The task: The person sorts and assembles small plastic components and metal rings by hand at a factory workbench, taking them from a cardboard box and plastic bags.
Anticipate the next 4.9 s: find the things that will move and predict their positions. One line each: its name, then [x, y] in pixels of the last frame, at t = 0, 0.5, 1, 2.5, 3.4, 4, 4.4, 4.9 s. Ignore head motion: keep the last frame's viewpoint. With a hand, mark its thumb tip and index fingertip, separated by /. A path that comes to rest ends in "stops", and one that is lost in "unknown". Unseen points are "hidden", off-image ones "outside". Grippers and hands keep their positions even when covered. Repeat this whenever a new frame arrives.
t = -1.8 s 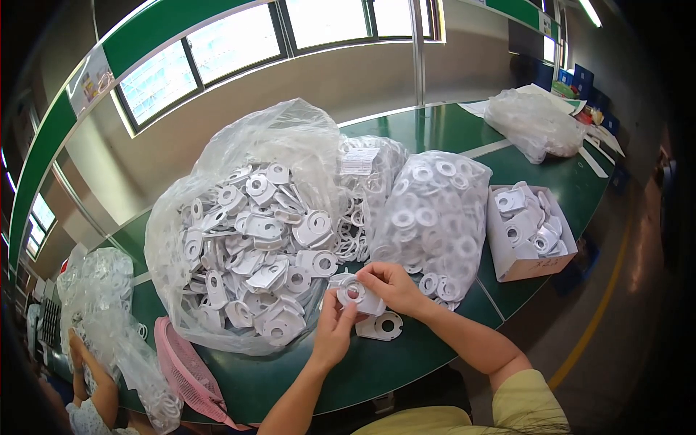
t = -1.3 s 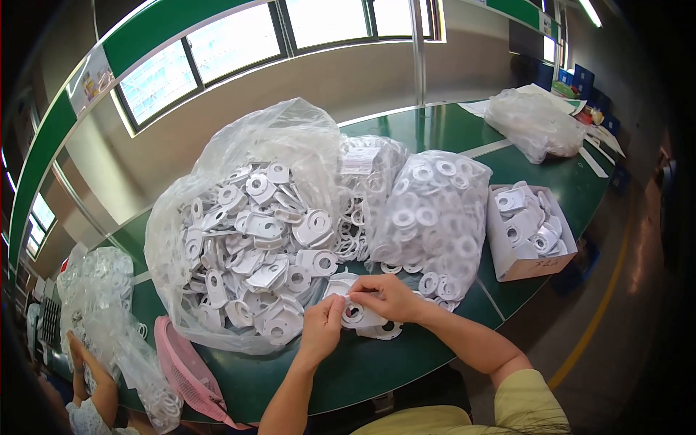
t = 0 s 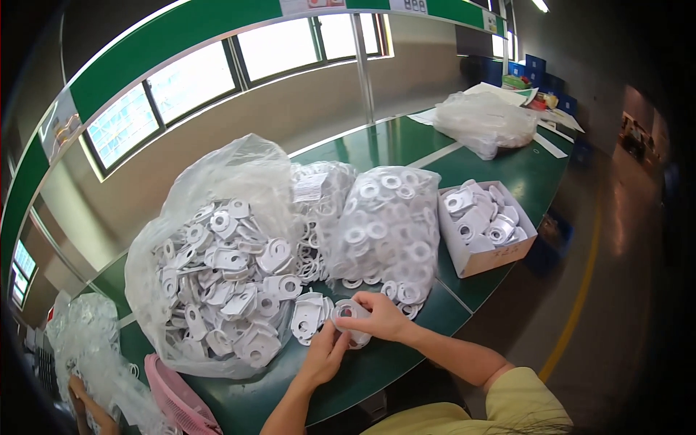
white plastic plate with hole: [351, 322] [355, 324] [364, 327] [337, 319] [317, 319] [303, 321] [301, 327] [304, 317]
thin white C-shaped ring: hidden hidden hidden hidden [315, 311] [308, 305] [333, 323] [362, 343]
white plastic washer: [347, 312] [352, 316] [357, 320] [334, 310] [314, 310] [305, 315] [299, 318] [321, 327]
left hand: [348, 334]/[347, 324] [349, 335]/[350, 322] [357, 341]/[360, 328] [324, 325]/[331, 318] [301, 314]/[319, 303] [289, 311]/[318, 316] [276, 308]/[307, 311] [308, 315]/[300, 313]
right hand: [342, 322]/[348, 314] [344, 318]/[355, 313] [364, 314]/[364, 316] [357, 308]/[352, 300] [330, 308]/[326, 303] [312, 307]/[311, 302] [324, 265]/[317, 258] [360, 334]/[354, 330]

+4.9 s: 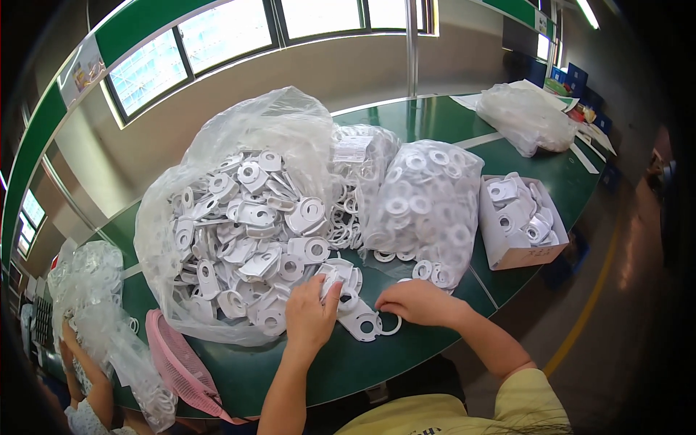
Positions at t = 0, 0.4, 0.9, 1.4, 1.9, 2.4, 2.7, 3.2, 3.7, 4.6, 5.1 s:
white plastic plate with hole: [331, 286] [324, 289] [352, 300] [338, 289] [349, 293] [350, 297] [354, 300] [344, 291] [357, 297] [357, 282] [364, 284]
thin white C-shaped ring: [388, 322] [393, 320] [393, 320] [398, 318] [350, 279] [352, 283] [357, 293] [356, 293] [355, 293] [352, 274] hidden
white plastic washer: hidden [405, 288] [350, 288] [332, 278] [347, 283] [349, 286] [357, 294] [340, 280] [355, 294] [352, 274] [361, 275]
left hand: [336, 284]/[325, 281] [306, 272]/[333, 275] [333, 279]/[363, 281] [334, 282]/[340, 271] [354, 307]/[352, 275] [351, 297]/[354, 277] [362, 304]/[362, 286] [336, 286]/[343, 285] [343, 288]/[346, 299] [356, 298]/[345, 281] [357, 300]/[347, 271]
right hand: [386, 311]/[380, 307] [405, 293]/[400, 277] [350, 289]/[343, 274] [395, 312]/[390, 306] [354, 269]/[351, 265] [356, 274]/[356, 271] [355, 280]/[352, 277] [354, 269]/[351, 270] [358, 282]/[354, 280] [352, 279]/[361, 274] [357, 271]/[372, 270]

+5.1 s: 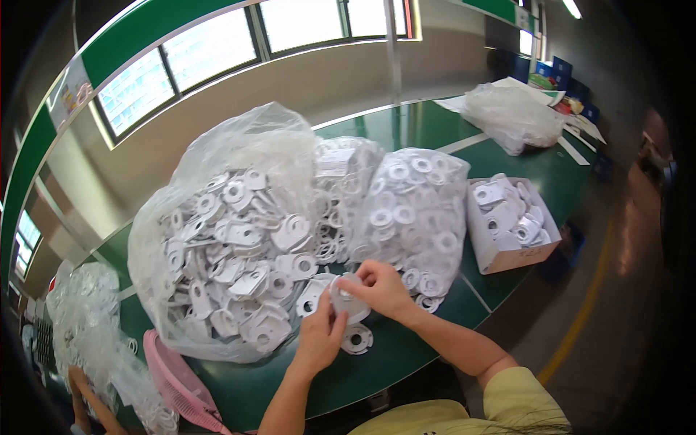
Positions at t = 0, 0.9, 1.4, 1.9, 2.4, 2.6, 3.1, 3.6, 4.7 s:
white plastic plate with hole: [350, 298] [534, 215] hidden hidden hidden hidden hidden hidden hidden
white plastic plate with hole: [356, 337] [356, 337] [348, 336] [344, 335] [355, 329] [347, 330] [316, 308] [304, 304] [322, 304]
white plastic washer: hidden hidden hidden hidden hidden hidden [313, 297] [299, 295] [317, 296]
thin white C-shaped ring: hidden hidden hidden hidden hidden hidden hidden [327, 254] [319, 290]
left hand: [343, 314]/[333, 286] [332, 418]/[395, 421] outside/[385, 423] [373, 434]/[398, 414] [340, 319]/[317, 295] [355, 329]/[363, 326] [310, 303]/[325, 296] [296, 296]/[305, 290] [323, 309]/[322, 290]
right hand: [341, 286]/[357, 284] [536, 206]/[539, 195] [363, 335]/[352, 323] [353, 354]/[351, 318] [374, 334]/[341, 316] [366, 330]/[338, 312] [331, 300]/[324, 297] [335, 258]/[333, 249] [323, 283]/[327, 285]

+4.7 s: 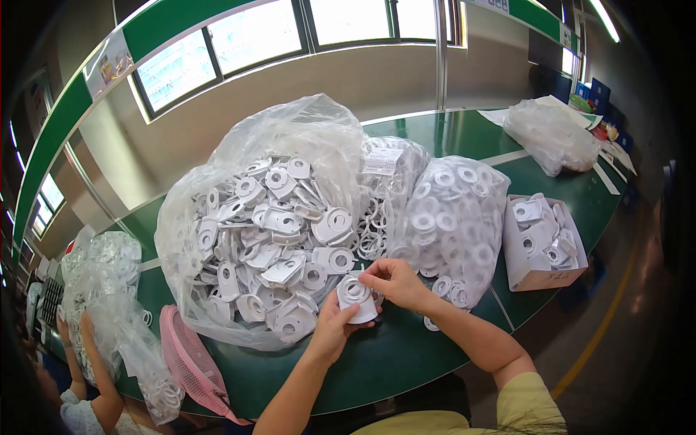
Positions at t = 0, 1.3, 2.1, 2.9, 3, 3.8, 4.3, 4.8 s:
white plastic plate with hole: [357, 299] [362, 296] [369, 311] [366, 298] [368, 298] [571, 214] hidden hidden
white plastic washer: [353, 290] hidden [360, 309] [358, 289] [359, 289] hidden hidden hidden
left hand: [359, 305]/[359, 285] [333, 294]/[335, 289] [349, 299]/[351, 307] [367, 306]/[359, 283] [368, 307]/[359, 284] [361, 319]/[346, 305] [346, 313]/[337, 301] [321, 302]/[317, 297]
right hand: [362, 278]/[364, 281] [352, 278]/[350, 281] [362, 301]/[361, 299] [363, 286]/[364, 283] [362, 284]/[365, 284] [570, 206]/[573, 204] [554, 387]/[533, 372] [438, 341]/[426, 337]

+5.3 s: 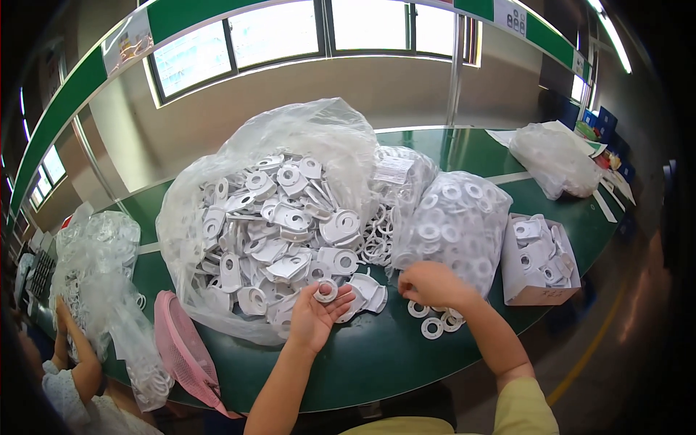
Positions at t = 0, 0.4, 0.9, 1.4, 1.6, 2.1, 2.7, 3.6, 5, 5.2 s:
white plastic plate with hole: [352, 302] [344, 304] [338, 296] [331, 297] [339, 299] [348, 297] [360, 299] [370, 312] stops
white plastic washer: [325, 290] [312, 282] [328, 287] [325, 287] [333, 289] [344, 288] [356, 290] [370, 303] [358, 304] [363, 306]
thin white C-shaped ring: hidden hidden hidden [380, 245] [400, 229] [391, 238] [359, 287] [369, 300] hidden hidden
left hand: [320, 286]/[328, 293] [311, 280]/[318, 280] [323, 284]/[329, 271] [326, 285]/[333, 279] [324, 286]/[339, 278] [346, 294]/[351, 284] [360, 314]/[362, 287] [370, 314]/[371, 295] [347, 295]/[356, 301] [357, 300]/[361, 307]
right hand: [411, 294]/[406, 290] [357, 312]/[347, 298] [350, 304]/[346, 299] [385, 247]/[388, 242] [408, 225]/[411, 223] [405, 234]/[402, 228] [368, 284]/[362, 280] [368, 289]/[366, 290] [363, 288]/[359, 290] [365, 295]/[362, 294]

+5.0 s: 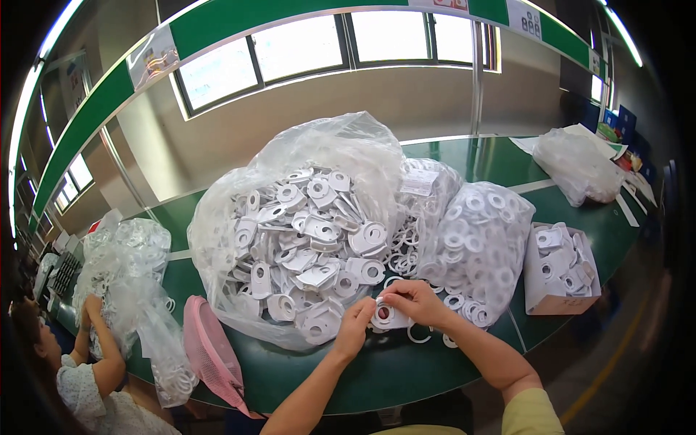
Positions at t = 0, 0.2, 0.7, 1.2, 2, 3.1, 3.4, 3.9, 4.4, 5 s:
white plastic plate with hole: [389, 314] [394, 316] [386, 319] [385, 309] [529, 243] hidden hidden hidden hidden hidden
white plastic plate with hole: hidden hidden hidden hidden [393, 308] [369, 314] [364, 319] [371, 315] [365, 305] [394, 326]
thin white C-shaped ring: [419, 332] [419, 332] [419, 332] [419, 332] [419, 332] [419, 332] [419, 332] [419, 332] [403, 316] [400, 313]
white plastic washer: hidden hidden hidden hidden [440, 318] [430, 309] [375, 304] [366, 305] [359, 298] [397, 318]
left hand: [372, 304]/[381, 310] [381, 309]/[385, 316] [374, 306]/[373, 313] [393, 321]/[374, 292] [389, 327]/[383, 299] [366, 306]/[374, 300] [365, 304]/[375, 301] [366, 302]/[374, 292] [368, 309]/[364, 289] [391, 334]/[400, 312]
right hand: [388, 298]/[384, 300] [390, 304]/[386, 303] [384, 303]/[388, 301] [379, 301]/[392, 298] [543, 228]/[541, 229] [433, 320]/[439, 314] [383, 320]/[386, 314] [399, 312]/[398, 306] [410, 321]/[411, 317] [402, 314]/[386, 314]

